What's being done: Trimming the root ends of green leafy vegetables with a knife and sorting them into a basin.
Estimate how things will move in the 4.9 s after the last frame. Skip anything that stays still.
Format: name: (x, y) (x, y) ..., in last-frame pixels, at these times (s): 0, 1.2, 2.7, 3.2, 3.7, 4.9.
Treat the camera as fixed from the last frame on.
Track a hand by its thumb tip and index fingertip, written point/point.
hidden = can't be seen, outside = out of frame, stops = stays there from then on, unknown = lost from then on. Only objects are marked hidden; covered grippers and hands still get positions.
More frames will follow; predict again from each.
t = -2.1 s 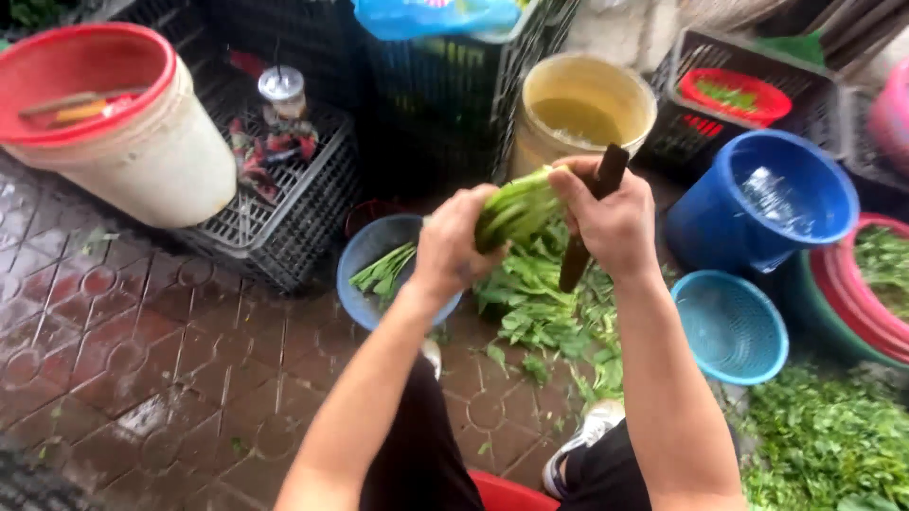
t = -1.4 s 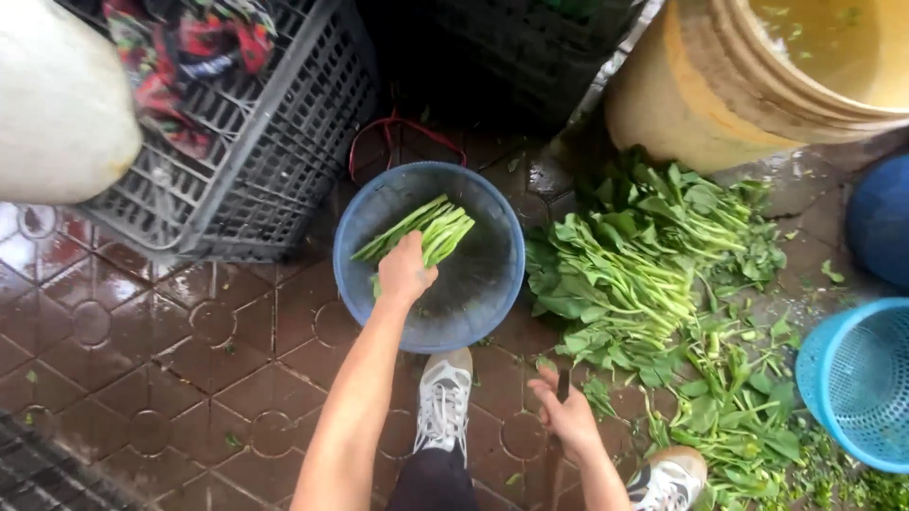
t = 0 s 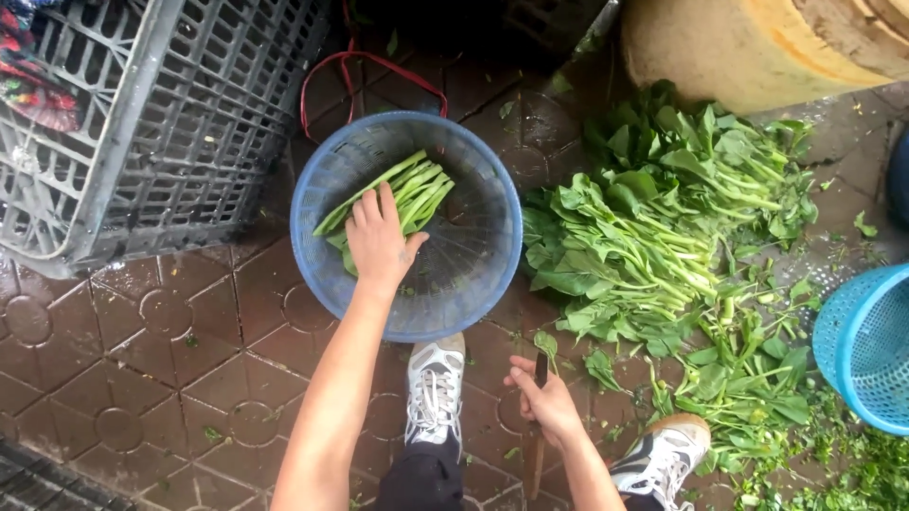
knife with wooden handle: (537, 423) (614, 352) outside hidden hidden (713, 327)
bunch of leafy green stalks: (408, 203) (388, 219) stops
small bunch of leafy green stalks: hidden hidden (729, 453) (688, 394) (659, 412) outside
left hand: (426, 233)/(383, 186) outside (733, 476)/(722, 461) (667, 414)/(659, 399) (645, 427)/(635, 419) outside
right hand: (515, 370)/(513, 359) (653, 311)/(649, 300) (749, 469)/(737, 450) (696, 422)/(708, 396) (665, 429)/(662, 417) (690, 310)/(697, 298)

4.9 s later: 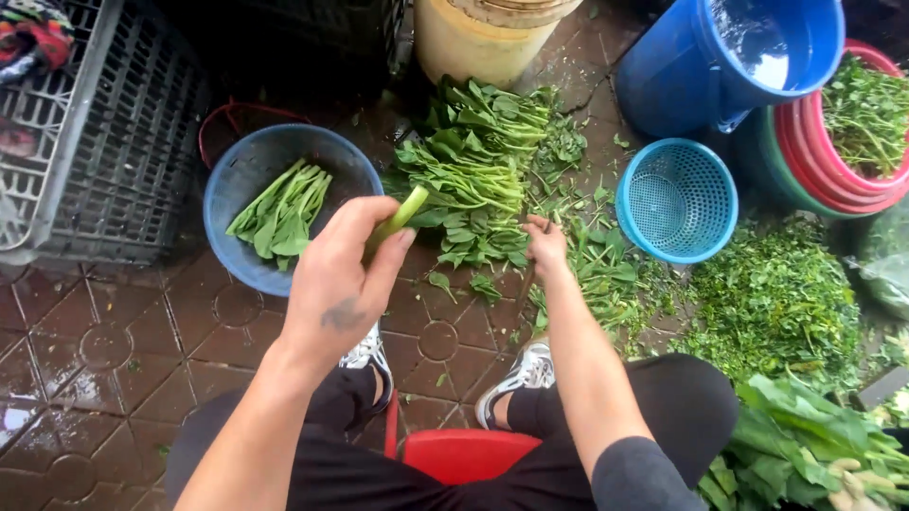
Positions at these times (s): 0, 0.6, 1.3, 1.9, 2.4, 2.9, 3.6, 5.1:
knife with wooden handle: (547, 230) (538, 275) (524, 349) (508, 345) (515, 318) (526, 281) (401, 247) (365, 225)
small bunch of leafy green stalks: (389, 224) (417, 212) (459, 271) (487, 309) (459, 317) (433, 318) (321, 223) (309, 203)
left hand: (404, 232)/(401, 214) (453, 214)/(447, 204) (484, 277)/(486, 267) (515, 261)/(514, 259) (469, 255)/(478, 250) (482, 257)/(483, 271) (335, 244)/(331, 239) (336, 238)/(329, 223)
right hand: (527, 222)/(532, 215) (522, 231)/(526, 224) (530, 283)/(521, 279) (490, 299)/(506, 278) (468, 295)/(473, 293) (471, 252)/(474, 229) (372, 204)/(379, 207) (348, 184)/(350, 179)

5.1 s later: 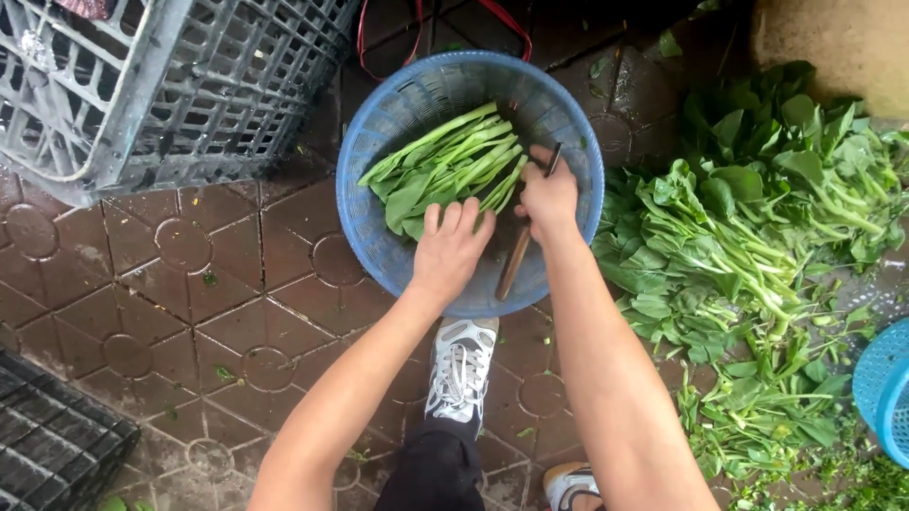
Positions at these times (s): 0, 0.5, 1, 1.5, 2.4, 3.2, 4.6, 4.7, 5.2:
knife with wooden handle: (527, 227) (527, 226) (524, 222) (496, 259) (490, 270) (623, 395) hidden hidden hidden
small bunch of leafy green stalks: (484, 202) (481, 182) (485, 185) (490, 187) (498, 199) (526, 323) (487, 186) stops
left hand: (484, 233)/(487, 216) (490, 188)/(491, 184) (492, 182)/(491, 184) (491, 180)/(488, 184) (480, 186)/(482, 186) (382, 382)/(394, 353) (485, 187)/(490, 184) (479, 182)/(484, 172) (483, 181)/(489, 171)
right hand: (532, 164)/(534, 151) (526, 163)/(533, 162) (523, 164)/(527, 161) (514, 202)/(515, 200) (509, 204)/(505, 204) (697, 380)/(659, 352) (591, 389)/(615, 385) (596, 389)/(616, 381) (593, 385)/(613, 376)

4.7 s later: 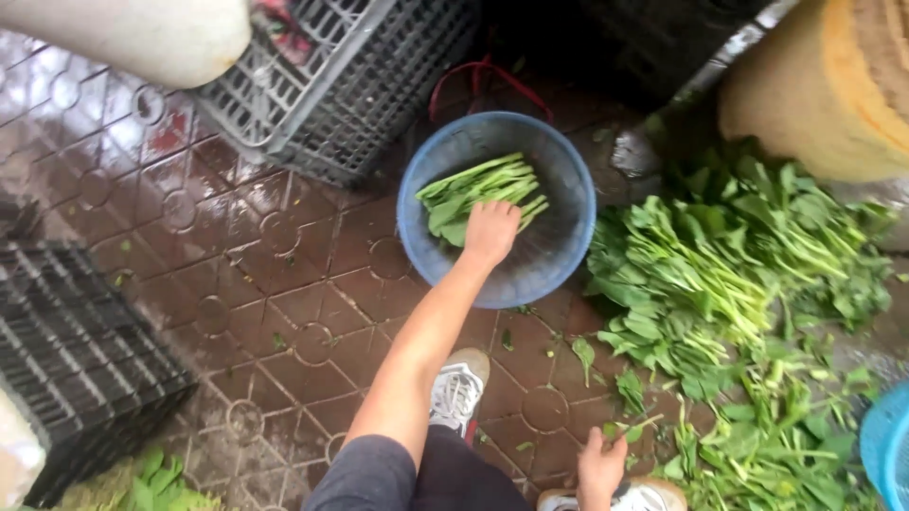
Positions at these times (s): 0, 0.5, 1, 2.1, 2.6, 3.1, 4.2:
knife with wooden handle: hidden hidden hidden hidden hidden (613, 427) (671, 455)
left hand: (507, 224)/(512, 217) (509, 223)/(515, 216) (501, 213)/(509, 217) (502, 220)/(511, 217) (495, 226)/(504, 230) (529, 265)/(528, 256) (677, 505)/(673, 461)
right hand: (597, 429)/(620, 431) (594, 427)/(617, 426) (596, 429)/(620, 430) (610, 434)/(649, 443) (607, 437)/(645, 447) (612, 422)/(628, 431) (715, 429)/(753, 379)

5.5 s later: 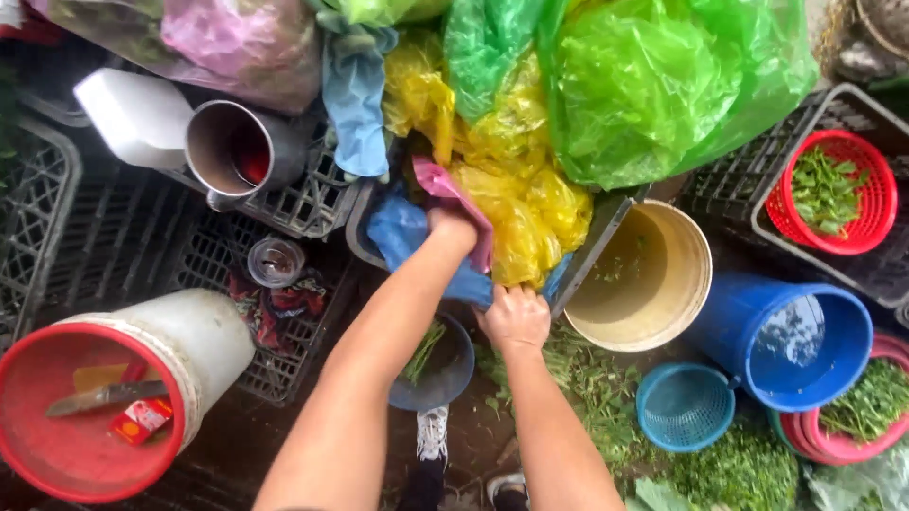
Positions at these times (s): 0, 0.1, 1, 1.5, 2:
pink pack of plastic bags: (459, 203) (456, 182) (440, 213) (443, 204) (470, 229)
left hand: (459, 240)/(451, 242) (472, 253)/(465, 253) (462, 235)/(456, 235) (459, 209)/(452, 202) (413, 170)/(411, 113)
right hand: (483, 302)/(497, 295) (481, 303)/(496, 283) (476, 305)/(496, 278) (481, 301)/(501, 279) (467, 291)/(498, 259)

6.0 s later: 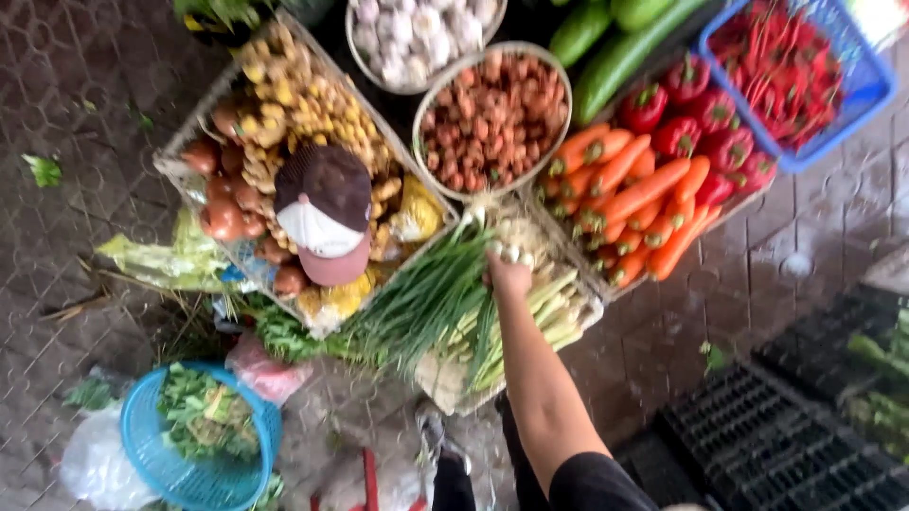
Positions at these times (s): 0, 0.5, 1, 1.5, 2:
bunch of spring onions with roots: (500, 270) (529, 296) (497, 378) outside outside
right hand: (476, 255)/(494, 268) (517, 281)/(517, 279) (462, 453)/(462, 419) outside outside

